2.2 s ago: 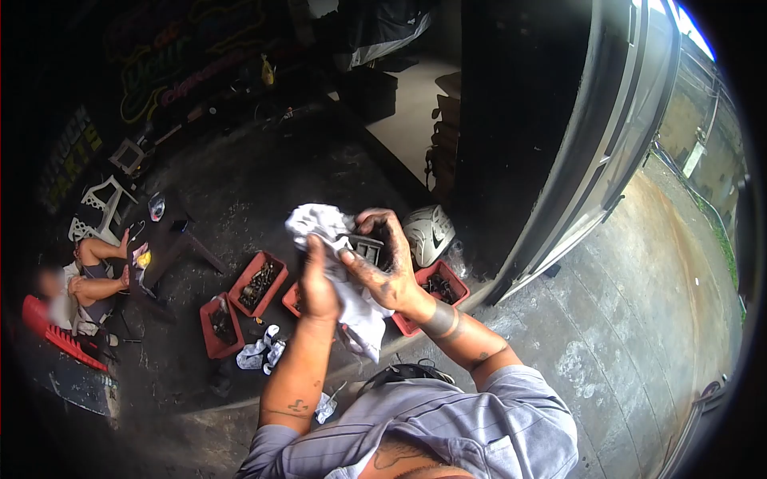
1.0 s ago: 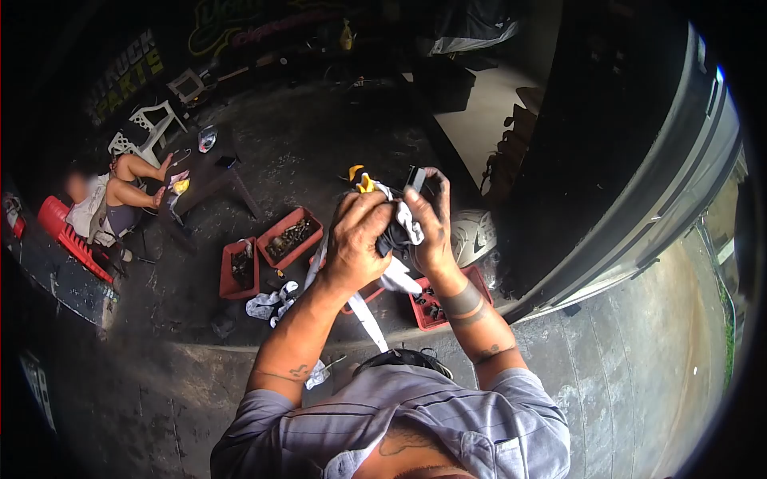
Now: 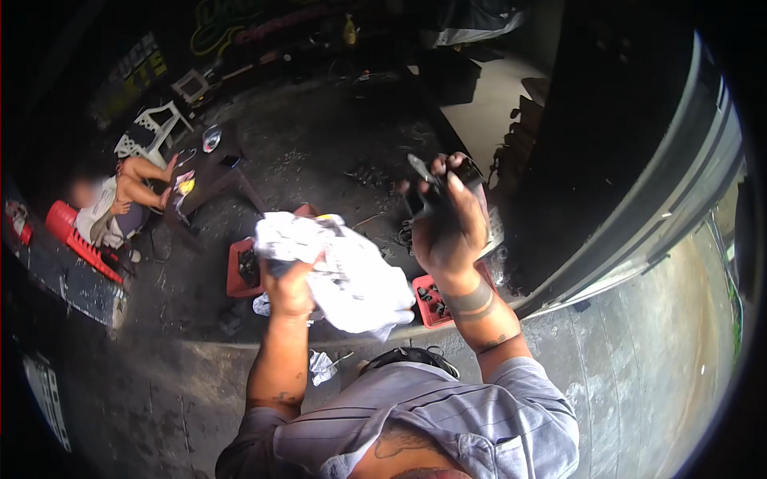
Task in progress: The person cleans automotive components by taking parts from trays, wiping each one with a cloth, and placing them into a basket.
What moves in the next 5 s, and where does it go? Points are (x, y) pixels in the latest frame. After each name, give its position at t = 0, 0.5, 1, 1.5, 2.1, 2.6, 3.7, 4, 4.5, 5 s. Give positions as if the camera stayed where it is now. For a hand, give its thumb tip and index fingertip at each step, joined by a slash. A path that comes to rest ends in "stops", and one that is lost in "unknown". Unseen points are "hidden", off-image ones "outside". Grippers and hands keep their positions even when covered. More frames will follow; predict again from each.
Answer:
white cleaning cloth: (330, 263) (309, 263) (415, 211) (312, 205) (383, 225) (367, 204) (340, 195) (396, 213) (276, 265) (263, 313)
black ignition coil with metal tab: (441, 192) (542, 260) (429, 198) (410, 204) (410, 201) (394, 216) (411, 215) (426, 219) (479, 223) (464, 283)
left hand: (313, 250)/(305, 222) (271, 236)/(262, 204) (410, 227)/(399, 161) (296, 148)/(311, 143) (388, 218)/(370, 165) (361, 208)/(349, 188) (353, 197)/(357, 177) (383, 204)/(377, 171) (243, 226)/(231, 223) (256, 308)/(249, 302)
right hand: (459, 183)/(450, 162) (594, 285)/(567, 199) (438, 197)/(425, 160) (397, 210)/(421, 176) (413, 203)/(422, 162) (380, 237)/(403, 205) (396, 219)/(406, 185) (386, 226)/(399, 192) (481, 211)/(496, 197) (458, 278)/(470, 277)

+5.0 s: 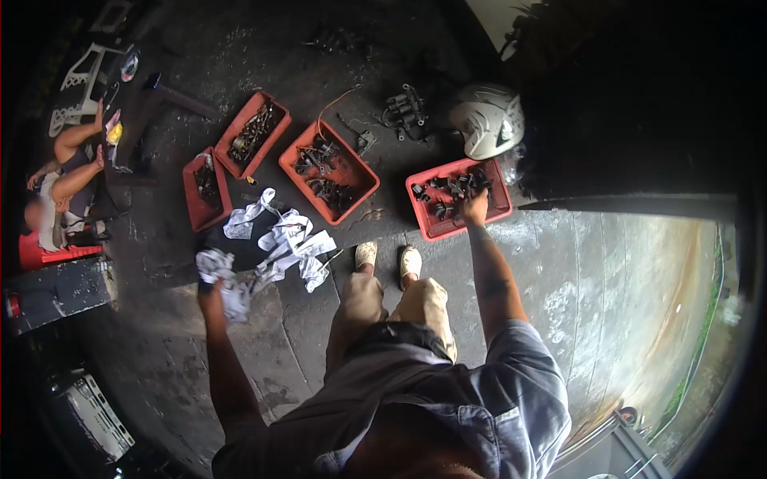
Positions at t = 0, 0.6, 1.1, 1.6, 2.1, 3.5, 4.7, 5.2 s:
white cleaning cloth: (230, 278) (269, 295) (250, 266) (252, 274) (227, 213) (229, 247) (225, 247) (231, 258)
black ignition coil with metal tab: (472, 192) (424, 188) hidden hidden hidden hidden hidden hidden
dark ignition coil with metal bracket: hidden hidden (331, 196) (317, 176) (232, 180) (318, 190) (248, 274) (245, 261)
left hand: (220, 277)/(210, 268) (261, 292)/(259, 288) (242, 274)/(237, 272) (251, 281)/(248, 275) (228, 235)/(220, 212) (236, 273)/(208, 208) (262, 269)/(252, 232) (252, 274)/(253, 194)
right hand: (465, 185)/(479, 183) (414, 184)/(422, 178) (317, 191)/(314, 171) (311, 165)/(314, 169) (224, 184)/(232, 157) (308, 189)/(312, 163) (248, 243)/(248, 202) (247, 256)/(249, 196)

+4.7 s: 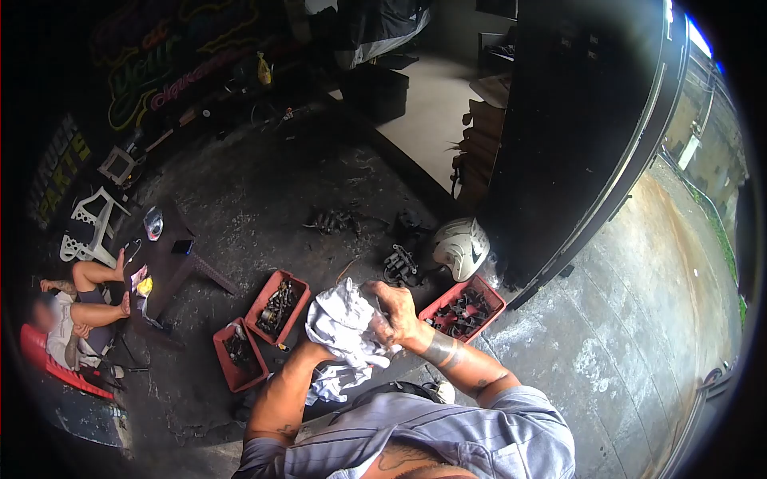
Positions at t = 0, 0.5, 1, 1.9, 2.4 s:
white cleaning cloth: (343, 326) (348, 331) (352, 331) (357, 320) (359, 332)
dark ignition coil with metal bracket: (379, 314) (379, 304) (373, 294) (390, 282) (372, 286)
left hand: (369, 335)/(362, 311) (366, 336)/(360, 290) (369, 326)/(355, 306) (369, 319)/(353, 287) (381, 315)/(376, 283)
right hand: (367, 310)/(365, 288) (367, 318)/(370, 280) (356, 311)/(359, 279) (370, 291)/(381, 260) (355, 313)/(361, 260)

